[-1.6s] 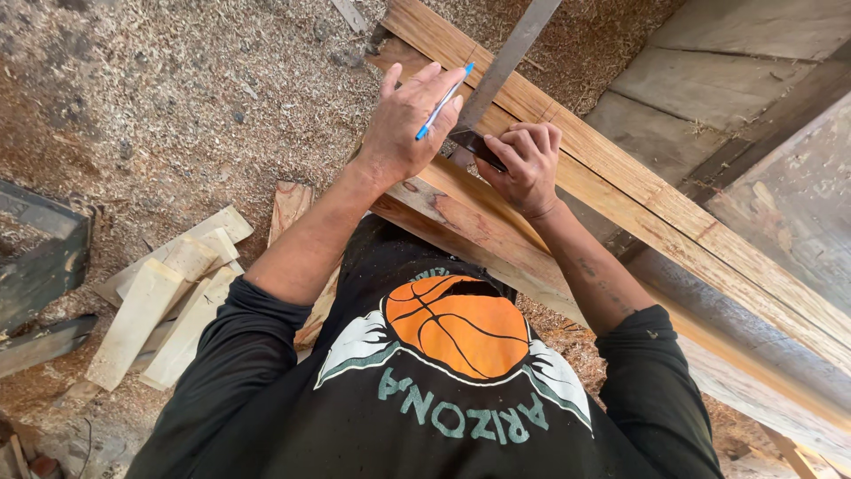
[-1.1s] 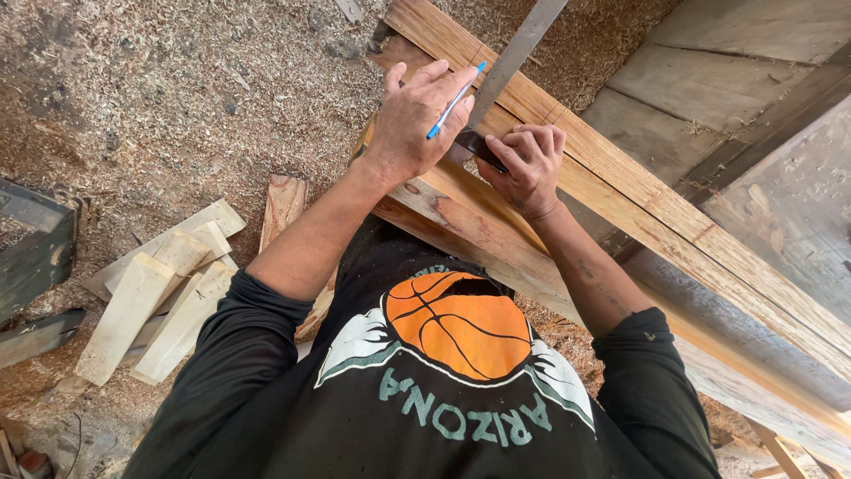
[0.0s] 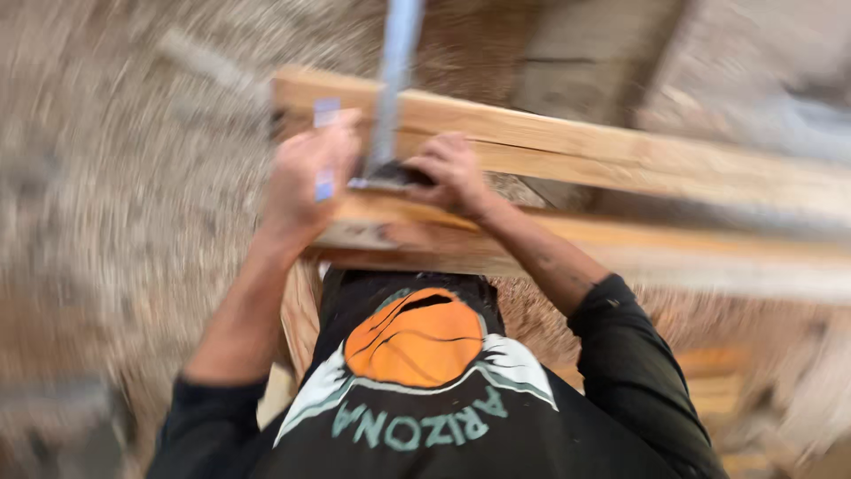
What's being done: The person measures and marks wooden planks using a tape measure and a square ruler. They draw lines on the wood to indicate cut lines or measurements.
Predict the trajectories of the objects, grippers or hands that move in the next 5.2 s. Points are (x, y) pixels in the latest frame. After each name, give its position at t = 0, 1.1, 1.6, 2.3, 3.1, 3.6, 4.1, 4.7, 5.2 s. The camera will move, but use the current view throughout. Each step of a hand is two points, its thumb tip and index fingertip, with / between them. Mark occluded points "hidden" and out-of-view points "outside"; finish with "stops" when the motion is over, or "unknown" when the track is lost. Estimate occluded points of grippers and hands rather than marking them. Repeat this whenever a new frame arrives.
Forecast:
blue and white ballpoint pen: (326, 149) (749, 180) (794, 131) (843, 247) (755, 233) outside (824, 175) (745, 200) (773, 308)
metal try square with black handle: (388, 113) (665, 379) (683, 378) (739, 386) (702, 378) (726, 382) (716, 395) (749, 369) (771, 368)
left hand: (353, 149)/(356, 140) (750, 210)/(772, 172) (737, 183)/(810, 128) outside/(844, 242) (774, 221)/(767, 216) outside unknown
right hand: (407, 186)/(407, 166) (669, 416)/(655, 403) (691, 417)/(676, 402) (750, 404)/(744, 396) (714, 393)/(708, 385) (745, 395)/(729, 388) (743, 389)/(725, 383) (771, 380)/(753, 375) (796, 378)/(778, 376)

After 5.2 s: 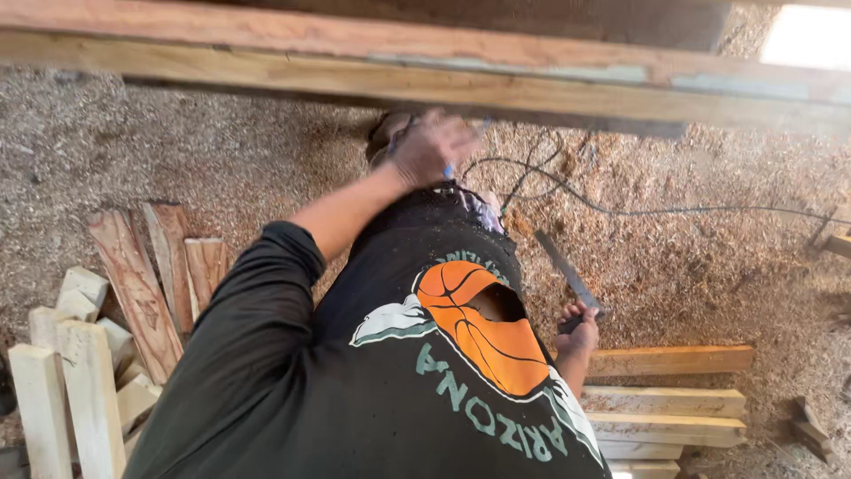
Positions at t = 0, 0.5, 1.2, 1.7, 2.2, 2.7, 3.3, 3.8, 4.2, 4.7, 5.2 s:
blue and white ballpoint pen: (459, 153) (388, 155) outside outside outside outside outside outside outside outside outside
metal try square with black handle: (572, 279) (603, 298) outside outside outside outside outside outside outside outside outside
left hand: (472, 143)/(482, 135) (401, 154)/(401, 154) outside outside outside outside outside outside outside outside outside
right hand: (607, 291)/(581, 289) (633, 321)/(612, 312) outside/(822, 260) outside outside outside outside outside outside outside outside

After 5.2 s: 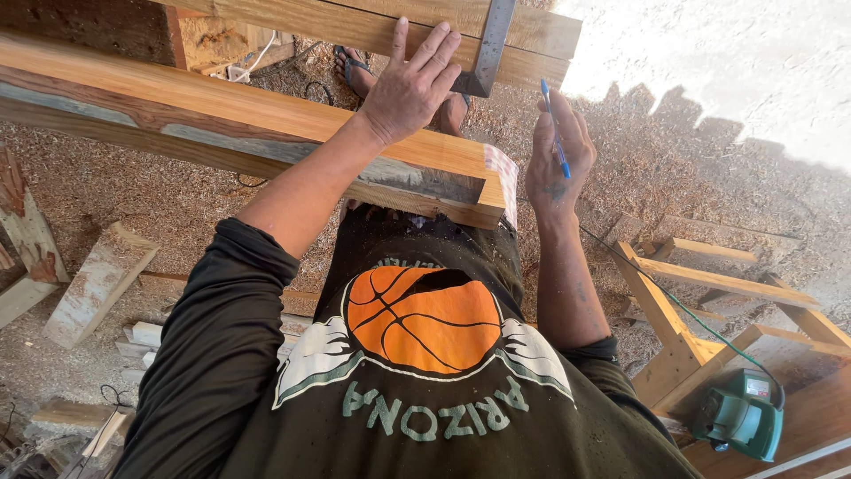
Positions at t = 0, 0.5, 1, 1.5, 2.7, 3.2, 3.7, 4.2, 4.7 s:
blue and white ballpoint pen: (556, 129) (554, 121) (551, 118) (550, 103) (549, 140) (571, 126) (419, 110) (428, 95) (374, 72)
metal try square with black handle: (491, 48) (494, 51) (496, 50) (497, 46) (536, 60) (522, 51) (516, 71) (480, 99) (482, 71)
left hand: (470, 79)/(466, 57) (466, 72)/(465, 63) (465, 74)/(466, 64) (468, 74)/(469, 64) (492, 101)/(495, 89) (522, 144)/(512, 124) (460, 88)/(458, 79) (469, 86)/(456, 85) (397, 42)/(394, 17)
right hand: (544, 113)/(552, 90) (543, 105)/(549, 85) (540, 102)/(547, 81) (537, 85)/(543, 63) (580, 111)/(521, 111) (566, 104)/(527, 131) (546, 100)/(539, 142) (529, 117)/(552, 76) (525, 91)/(546, 59)

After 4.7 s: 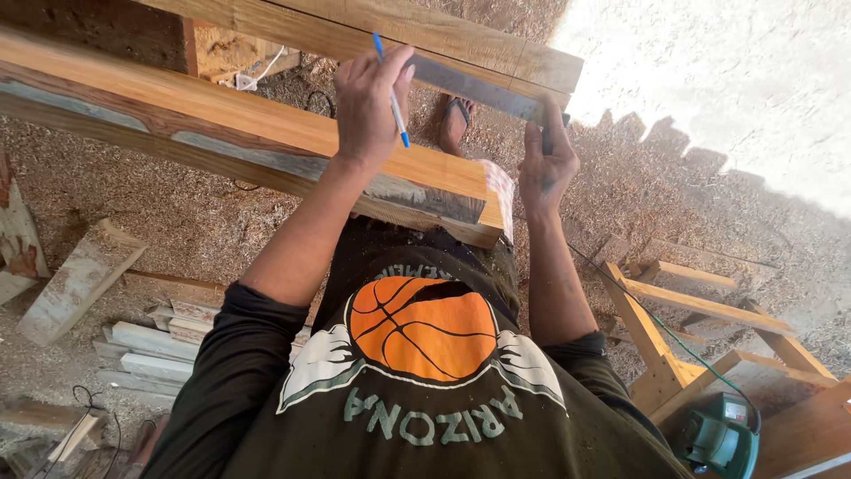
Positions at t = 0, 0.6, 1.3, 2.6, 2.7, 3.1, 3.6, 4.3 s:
blue and white ballpoint pen: (391, 90) (400, 122) (358, 123) (385, 79) (388, 76) (373, 55) (380, 57) (455, 71)
left hand: (414, 64)/(414, 42) (412, 110)/(413, 76) (385, 78)/(387, 72) (408, 62)/(408, 65) (413, 57)/(414, 61) (409, 40)/(405, 55) (412, 39)/(411, 55) (490, 58)/(482, 65)
right hand: (531, 117)/(552, 88) (536, 105)/(556, 78) stops

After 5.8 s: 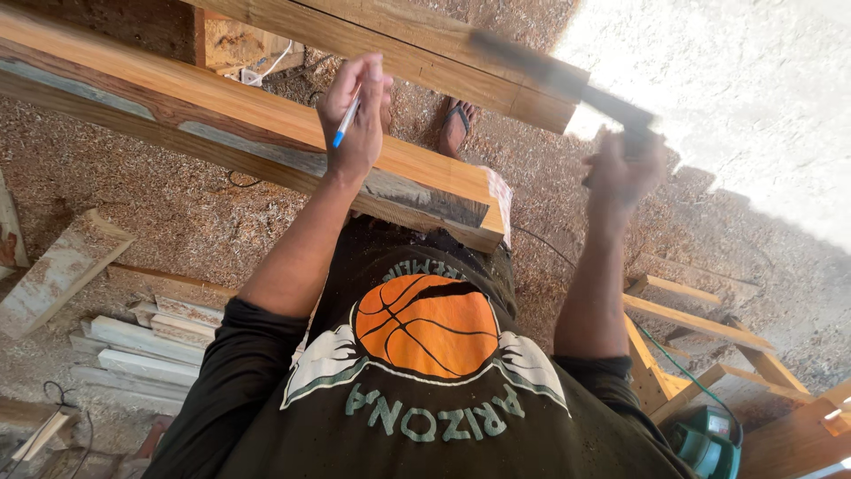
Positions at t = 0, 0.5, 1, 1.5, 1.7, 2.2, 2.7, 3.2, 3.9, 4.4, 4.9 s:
blue and white ballpoint pen: (348, 117) (383, 122) (410, 144) (570, 190) (541, 191) (569, 187) (505, 147) (486, 134) (469, 68) (445, 117) (477, 155)
metal try square with black handle: (578, 88) (551, 66) (569, 80) (551, 82) (516, 76) (422, 33) (441, 37) (446, 33) (447, 27) (442, 29) (449, 39)
left hand: (380, 67)/(386, 62) (420, 95)/(420, 79) (450, 126)/(450, 114) (537, 191)/(537, 170) (517, 174)/(515, 159) (401, 84)/(394, 57) (406, 68)/(407, 51) (402, 67)/(409, 53) (402, 69)/(409, 55) (399, 72)/(401, 55) (406, 73)/(413, 56)
right hand: (612, 132)/(613, 124) (513, 134)/(529, 115) (541, 133)/(543, 125) (567, 160)/(538, 123) (533, 165)/(512, 123) (590, 165)/(554, 145) (498, 132)/(507, 113) (474, 121)/(492, 100) (450, 40)/(472, 7) (431, 105)/(443, 80) (467, 145)/(483, 122)

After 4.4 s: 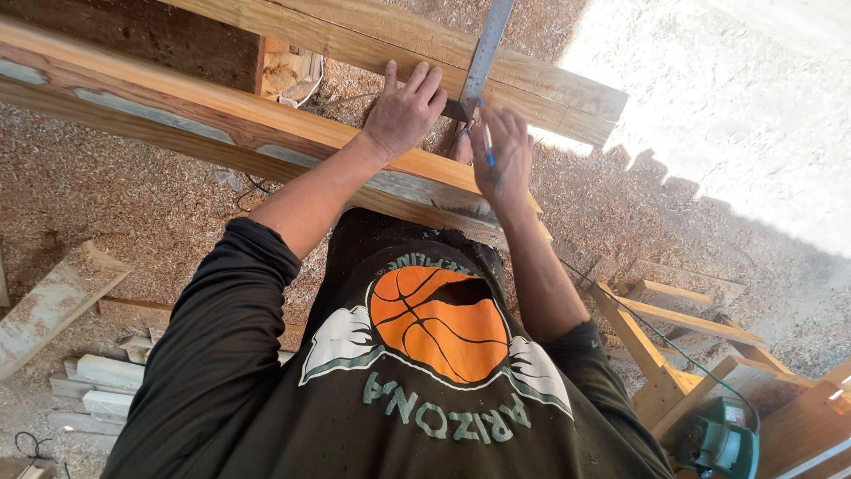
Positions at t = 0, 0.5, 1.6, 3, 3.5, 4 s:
blue and white ballpoint pen: (485, 133) (509, 164) (488, 157) (564, 129) (534, 167) (572, 191)
metal try square with black handle: (481, 64) (485, 71) (487, 66) (542, 88) (542, 87) (574, 136)
left hand: (445, 98)/(446, 85) (448, 99)/(455, 85) (445, 99)/(453, 86) (499, 125)/(503, 115) (497, 126)/(503, 114) (524, 161)/(520, 151)
right hand: (475, 124)/(483, 103) (501, 156)/(513, 137) (479, 140)/(482, 124) (558, 111)/(571, 92) (529, 157)/(533, 142) (601, 176)/(547, 179)

